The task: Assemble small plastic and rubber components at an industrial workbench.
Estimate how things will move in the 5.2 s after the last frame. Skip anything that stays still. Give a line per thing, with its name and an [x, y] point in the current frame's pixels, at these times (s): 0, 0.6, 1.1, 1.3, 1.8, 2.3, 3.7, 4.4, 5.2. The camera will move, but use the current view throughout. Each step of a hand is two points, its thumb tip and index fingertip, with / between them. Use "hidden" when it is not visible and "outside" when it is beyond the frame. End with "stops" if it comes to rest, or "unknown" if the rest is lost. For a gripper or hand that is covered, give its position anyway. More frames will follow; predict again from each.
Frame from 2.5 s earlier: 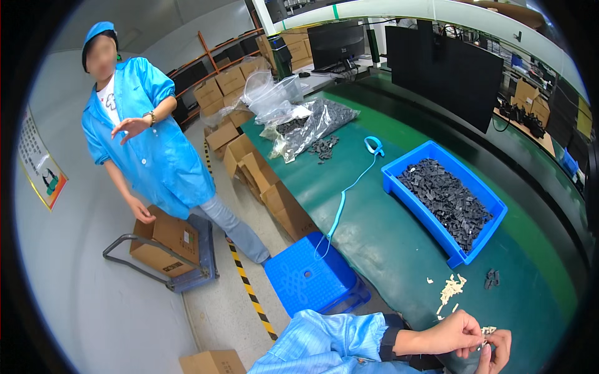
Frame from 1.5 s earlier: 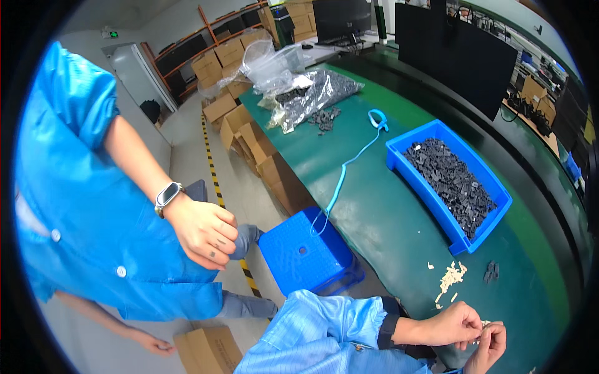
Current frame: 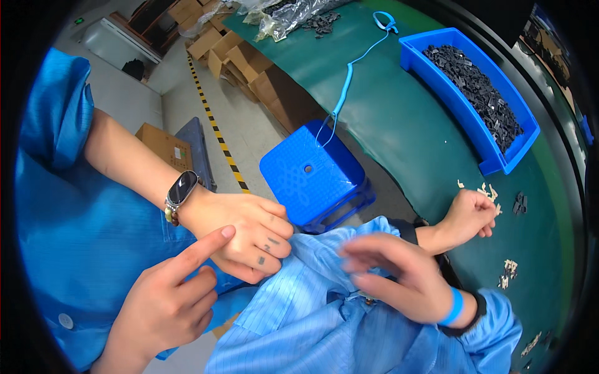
black adhesive pad with cream backing: hidden hidden hidden [477, 222] [479, 243] [477, 248] [487, 236] [489, 233] [489, 231]
left hand: [200, 305]/[222, 292] [220, 283]/[236, 263] [489, 195]/[489, 196] [469, 222]/[472, 220] [470, 251]/[475, 246] [468, 250]/[472, 248] [483, 235]/[486, 232] [484, 240]/[491, 232] [480, 235]/[488, 230]
right hand: [356, 285]/[351, 247] [240, 254]/[232, 217] [313, 271]/[311, 258] [459, 267]/[472, 265] [480, 267]/[491, 255] [484, 256]/[492, 251] [491, 250]/[491, 248] [485, 245]/[487, 239] [490, 242]/[490, 235]

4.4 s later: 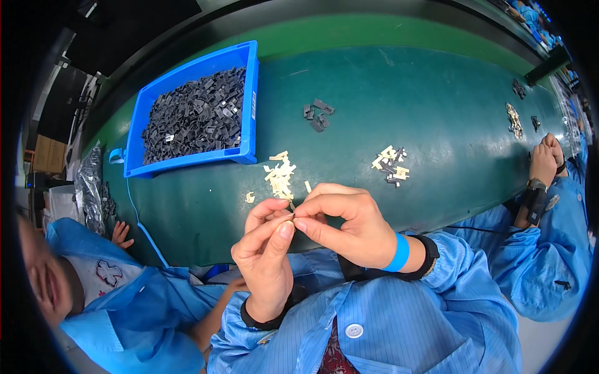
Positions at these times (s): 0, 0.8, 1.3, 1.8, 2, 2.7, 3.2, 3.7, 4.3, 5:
black adhesive pad with cream backing: [291, 216] [286, 217] [238, 220] [269, 233] [270, 231] [291, 234] [365, 134] [369, 125] [387, 137] [333, 209]
small dark plastic housing: hidden hidden hidden hidden hidden hidden hidden hidden [333, 150] [318, 223]
left hand: [291, 229]/[290, 214] [285, 230]/[286, 217] [234, 228]/[239, 215] [268, 241]/[277, 243] [267, 239]/[277, 241] [284, 250]/[297, 246] [307, 169]/[304, 145] [298, 120]/[301, 113] [323, 153]/[331, 134] [314, 232]/[310, 210]
right hand: [303, 225]/[299, 218] [297, 224]/[293, 217] [301, 190]/[299, 189] [294, 181]/[293, 180] [292, 190]/[288, 186] [304, 233]/[305, 228] [375, 137]/[375, 139] [381, 130]/[376, 132] [396, 145]/[393, 142] [344, 222]/[345, 217]

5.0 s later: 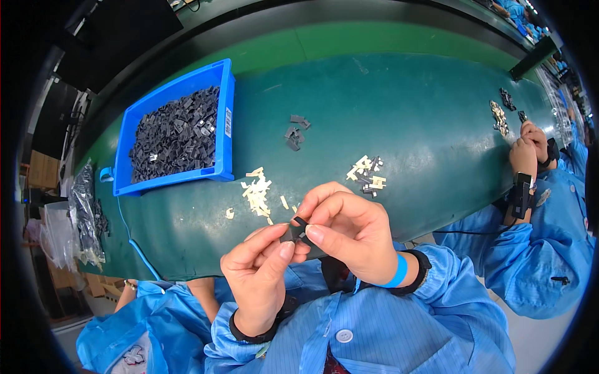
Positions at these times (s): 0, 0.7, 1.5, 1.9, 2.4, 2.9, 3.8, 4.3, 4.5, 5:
small dark plastic housing: [289, 237] [289, 231] [289, 233] [290, 235] [288, 235] [278, 235] [279, 246] [289, 259] [293, 255] [278, 241]
left hand: [285, 246]/[281, 224] [294, 247]/[282, 222] [294, 246]/[285, 227] [297, 246]/[287, 230] [291, 247]/[283, 228] [275, 246]/[271, 232] [283, 259]/[270, 238] [292, 267]/[284, 223] [300, 263]/[297, 219] [280, 254]/[275, 229]
right hand: [312, 235]/[312, 230] [305, 230]/[306, 227] [300, 236]/[305, 232] [300, 237]/[305, 235] [297, 234]/[305, 234] [291, 240]/[294, 236] [294, 244]/[297, 233] [308, 258]/[302, 253] [302, 254]/[299, 252] [289, 233]/[286, 238]

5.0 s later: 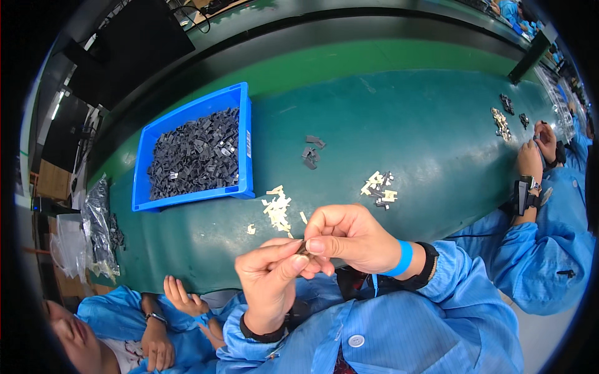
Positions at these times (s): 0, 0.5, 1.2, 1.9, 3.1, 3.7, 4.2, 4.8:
small dark plastic housing: [305, 250] [323, 266] [337, 219] [346, 181] stops
left hand: [304, 263]/[300, 241] [308, 266]/[320, 256] [182, 211]/[170, 182] [313, 233]/[309, 212] [323, 252]/[324, 245] [327, 249]/[331, 230] [325, 247]/[327, 236] [323, 256]/[326, 254]
right hand: [313, 243]/[310, 248] [323, 280]/[350, 261] [368, 192]/[367, 184] [375, 170]/[376, 165] [342, 245]/[338, 237] [344, 242]/[338, 234] [348, 246]/[352, 235] [338, 246]/[342, 236]

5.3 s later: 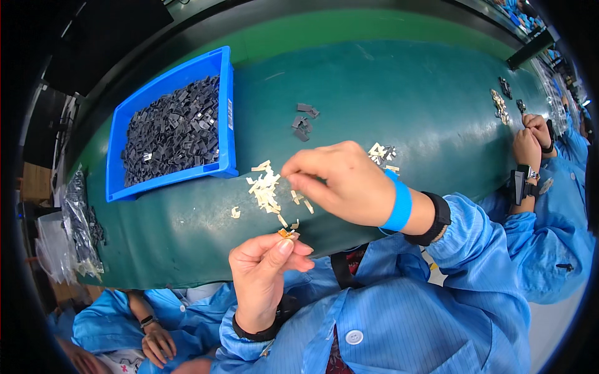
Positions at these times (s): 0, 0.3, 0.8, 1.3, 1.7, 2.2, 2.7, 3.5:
black adhesive pad with cream backing: [287, 235] [316, 206] [317, 215] [297, 240] [288, 243] [267, 238] [262, 254] [355, 184]
left hand: [280, 243]/[290, 239] [303, 220]/[319, 212] [313, 229]/[320, 216] [292, 252]/[288, 239] [285, 257]/[282, 242] [258, 250]/[270, 244] [261, 260]/[266, 264] [310, 223]/[315, 198]
right hand: [295, 182]/[294, 177] [324, 210]/[318, 200] [323, 219]/[319, 210] [315, 242]/[311, 235] [307, 249]/[309, 246] [321, 220]/[319, 215] [296, 199]/[296, 199] [369, 177]/[370, 175]

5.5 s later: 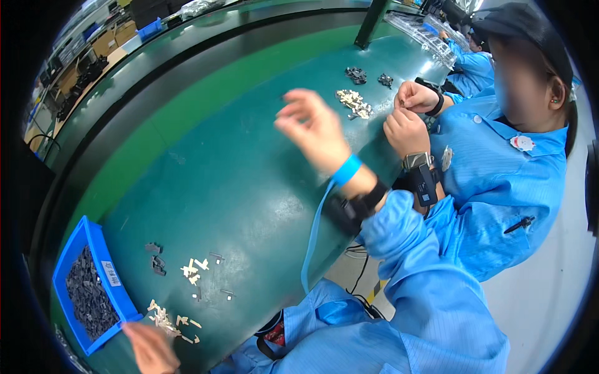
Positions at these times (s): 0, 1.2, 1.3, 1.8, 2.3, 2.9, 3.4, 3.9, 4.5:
black adhesive pad with cream backing: hidden hidden hidden hidden hidden [350, 55] [102, 230] [114, 352] [109, 352]
handful of cream and black adhesive pads: [354, 104] [354, 104] [354, 104] [353, 102] [369, 90] [344, 80] [131, 296] [131, 359] [140, 362]
left hand: outside outside/[167, 369] outside/[166, 367] [170, 372]/[167, 363] [164, 372]/[160, 364] [159, 355]/[160, 330] outside [158, 369]/outside [135, 372]/[104, 372]
right hand: [280, 124]/[289, 97] [372, 92]/[380, 78] [365, 95]/[375, 80] [353, 95]/[354, 77] [362, 87]/[374, 76] [338, 74]/[350, 59] [131, 269]/[112, 215] [130, 358]/[114, 346] [123, 349]/[108, 346]

